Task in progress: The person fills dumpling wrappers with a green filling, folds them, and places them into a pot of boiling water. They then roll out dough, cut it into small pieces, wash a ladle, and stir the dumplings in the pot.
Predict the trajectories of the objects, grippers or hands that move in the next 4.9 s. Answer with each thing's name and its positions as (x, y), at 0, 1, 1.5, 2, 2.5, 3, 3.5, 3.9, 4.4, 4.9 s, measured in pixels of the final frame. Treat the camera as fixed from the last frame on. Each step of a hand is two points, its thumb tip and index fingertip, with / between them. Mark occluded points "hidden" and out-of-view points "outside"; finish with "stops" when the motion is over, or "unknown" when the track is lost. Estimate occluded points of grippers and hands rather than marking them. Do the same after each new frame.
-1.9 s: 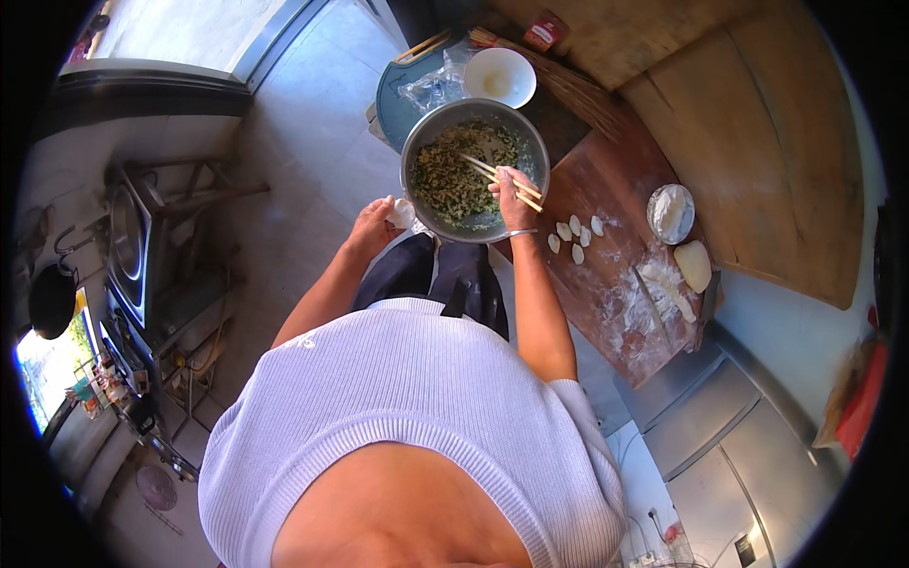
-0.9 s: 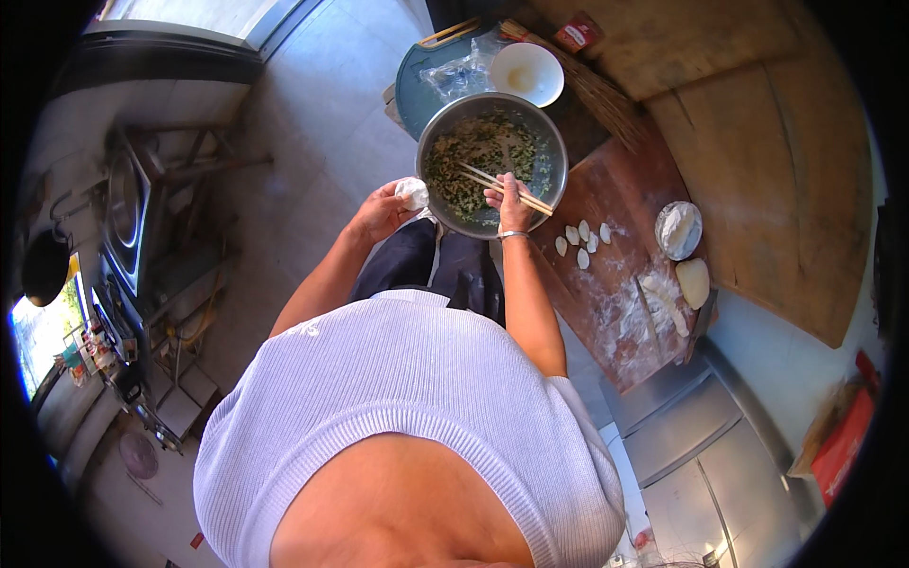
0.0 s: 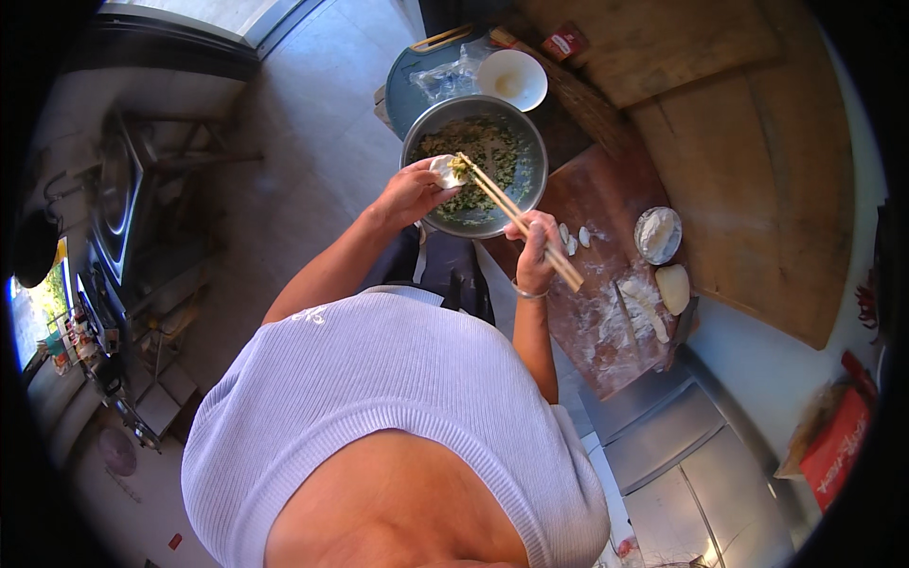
pair of wooden chopsticks: (518, 220) (556, 235) (556, 229) (508, 205) (478, 200) stops
dumpling wrapper with filling: (449, 170) (475, 215) (468, 205) (465, 207) (481, 225) (488, 253) (494, 243) (504, 231) (511, 254) (515, 252)
left hand: (441, 172)/(454, 156) (464, 223)/(488, 197) (454, 214)/(477, 188) (450, 179)/(476, 192) (485, 242)/(494, 211) (494, 267)/(503, 241) (494, 252)/(500, 232) (483, 232)/(493, 214) (491, 255)/(495, 246) (508, 258)/(516, 234)
right hand: (534, 221)/(527, 217) (599, 226)/(574, 231) (602, 220)/(573, 224) (506, 228)/(511, 218) (510, 245)/(521, 226) (494, 249)/(505, 242) (497, 251)/(515, 236) (517, 245)/(543, 219) (529, 258)/(552, 221) (526, 256)/(533, 242)

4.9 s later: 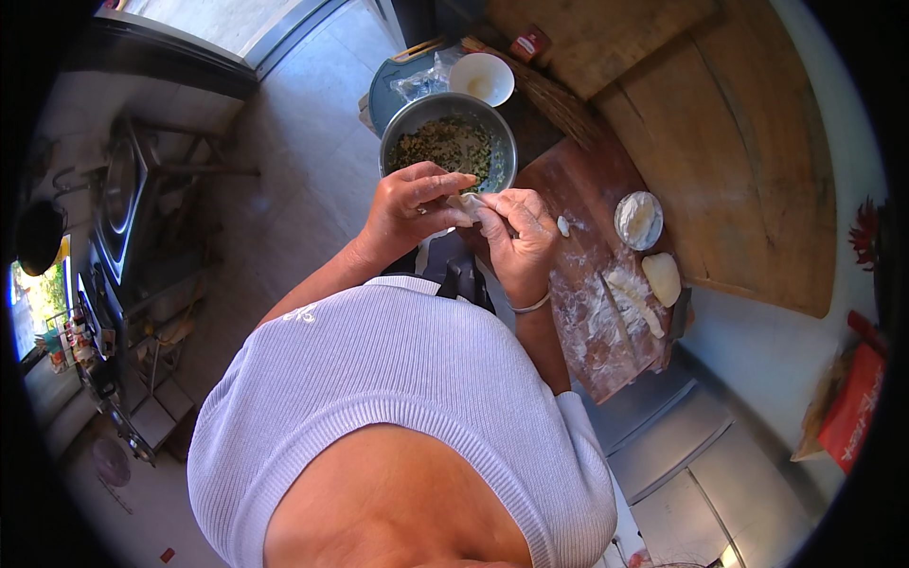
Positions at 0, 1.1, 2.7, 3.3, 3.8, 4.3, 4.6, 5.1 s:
dumpling wrapper with filling: (470, 206) (514, 241) hidden hidden hidden hidden hidden hidden
handful of dumplings: (539, 225) (539, 225) (415, 268) (228, 404) (201, 434) (199, 460) (177, 469) (157, 467)
handful of dumplings: (562, 226) (562, 226) (504, 208) (204, 264) (157, 384) (152, 439) (127, 444) (98, 418)
left hand: (465, 213)/(470, 188) (509, 223)/(515, 236) (416, 232)/(436, 245) (220, 395)/(224, 383) (204, 435)/(201, 426) (204, 466)/(203, 460) (180, 472)/(179, 467) (159, 469)/(159, 464)
right hand: (482, 210)/(487, 195) (513, 255)/(518, 252) (501, 207)/(507, 198) (203, 250)/(198, 236) (159, 371)/(160, 369) (156, 431)/(157, 430) (129, 436)/(127, 434) (99, 413)/(97, 411)

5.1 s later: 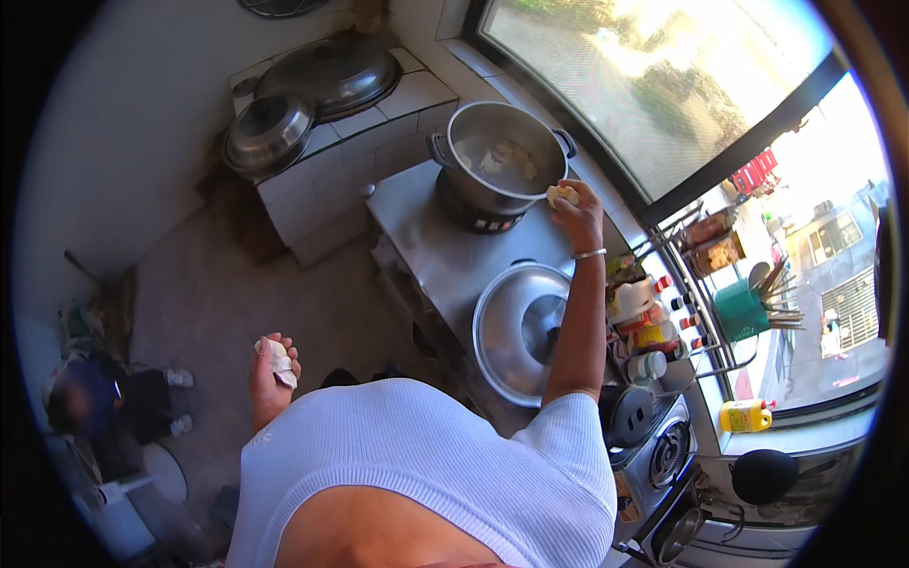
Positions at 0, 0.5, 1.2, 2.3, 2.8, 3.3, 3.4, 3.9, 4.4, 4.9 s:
handful of dumplings: (280, 364) (340, 186) (368, 162) (495, 165) hidden hidden hidden hidden hidden hidden
handful of dumplings: (562, 196) (506, 185) (522, 179) hidden hidden hidden hidden hidden hidden hidden
left hand: (264, 340)/(277, 337) (343, 167)/(349, 174) (373, 146)/(380, 155) (480, 167)/(497, 167) (465, 55)/(472, 44) (372, 243)/(380, 233) (373, 244)/(382, 232) (360, 257)/(373, 249) (352, 274)/(362, 268) (287, 110)/(282, 100)
right hand: (557, 199)/(558, 186) (514, 190)/(506, 178) (526, 186)/(520, 180) (508, 293)/(521, 286) (515, 286)/(528, 277) (464, 267)/(472, 257) (457, 268)/(465, 259) (420, 292)/(430, 287) (398, 314)/(410, 310) (400, 298)/(409, 291)

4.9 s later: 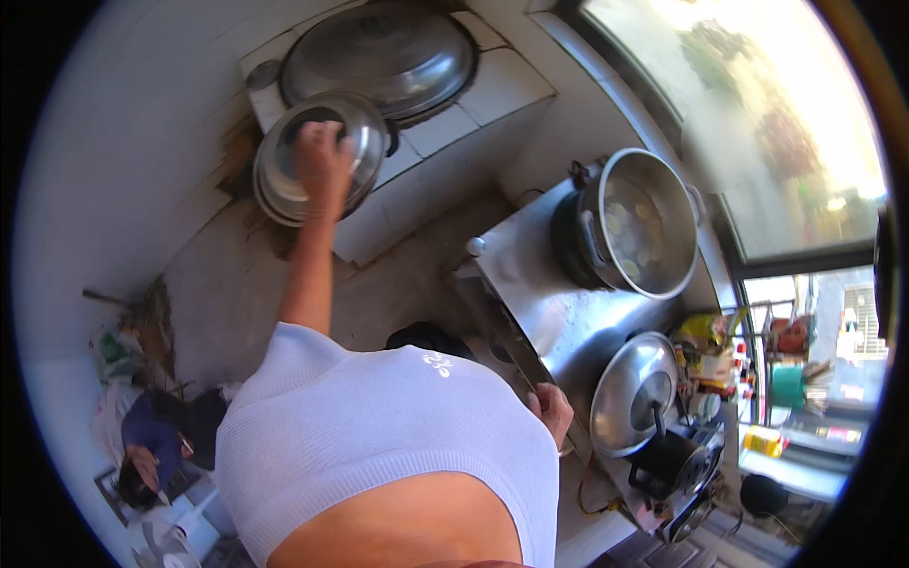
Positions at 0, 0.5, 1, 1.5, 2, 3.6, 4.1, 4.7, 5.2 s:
domed steel pot lid with black knob: (321, 153) (320, 145) (619, 145) (668, 230) (656, 228) hidden hidden hidden hidden
left hand: (339, 144)/(328, 130) (311, 114)/(306, 99) (625, 101)/(637, 80) (681, 210)/(692, 201) (666, 206)/(679, 201) (560, 537)/(559, 531) (586, 562)/(591, 561) outside outside
right hand: (529, 392)/(538, 385) (533, 379)/(541, 371) (549, 369)/(556, 362) (562, 360)/(569, 351) (566, 362)/(574, 354) (526, 567)/(526, 566) outside outside outside

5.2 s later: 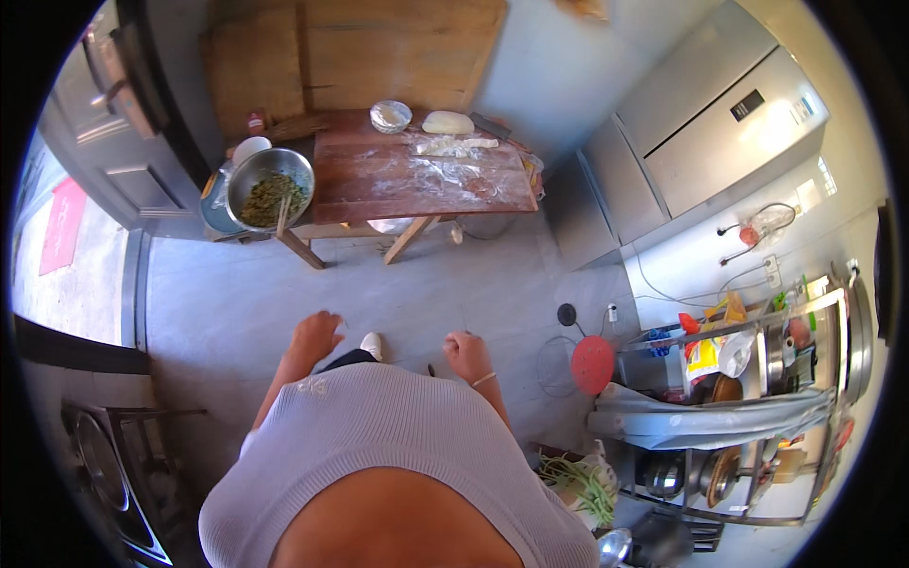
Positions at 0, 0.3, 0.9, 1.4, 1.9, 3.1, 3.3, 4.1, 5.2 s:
long rope of dough: (460, 143) (460, 143) (453, 151) (456, 138) (442, 188) stops
left hand: (343, 338)/(339, 324) (399, 219)/(397, 209) (420, 165)/(417, 154) (421, 143)/(420, 141) (399, 198)/(398, 194) (404, 228)/(398, 197) (406, 210)/(394, 184) (408, 218)/(401, 190) (381, 204)/(373, 202)
right hand: (448, 344)/(449, 338) (496, 253)/(497, 251) (482, 159)/(477, 146) (488, 149)/(485, 148) (480, 204)/(479, 194) (468, 215)/(476, 199) (468, 194)/(477, 179) (467, 208)/(473, 188) (489, 186)/(489, 176)

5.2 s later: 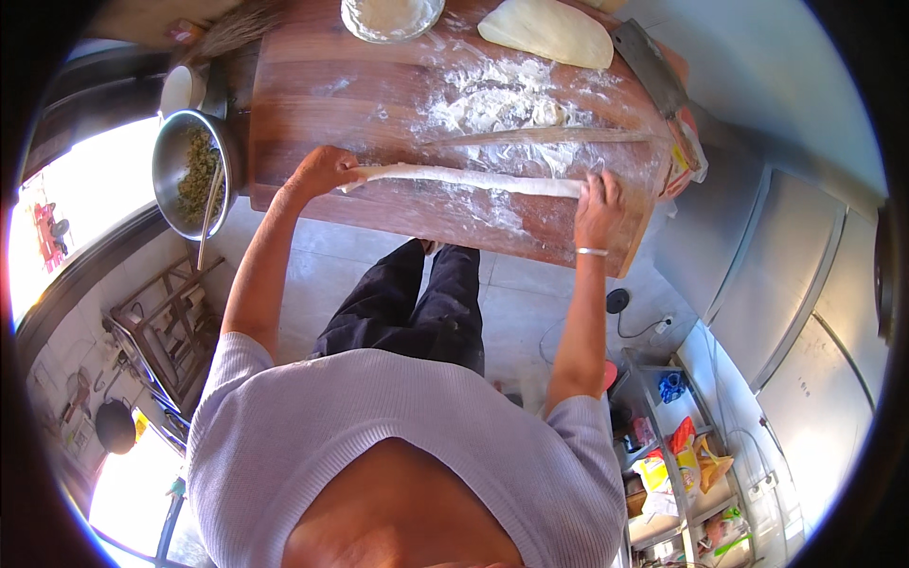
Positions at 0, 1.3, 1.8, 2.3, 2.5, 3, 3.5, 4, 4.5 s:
long rope of dough: (466, 177) (472, 209) (471, 211) (471, 199) (473, 177) (485, 171) (482, 193) (460, 189) (499, 210)
left hand: (359, 179)/(351, 166) (406, 221)/(399, 170) (393, 207)/(374, 158) (363, 200)/(358, 174) (357, 161)/(349, 147) (407, 165)/(392, 113) (400, 209)/(394, 177) (550, 230)/(550, 216) (505, 228)/(498, 210)
right hand: (581, 190)/(593, 173) (510, 234)/(548, 192) (522, 232)/(557, 193) (533, 245)/(570, 213) (563, 188)/(600, 161) (542, 192)/(583, 157) (552, 238)/(572, 213) (554, 236)/(562, 216) (588, 243)/(602, 238)

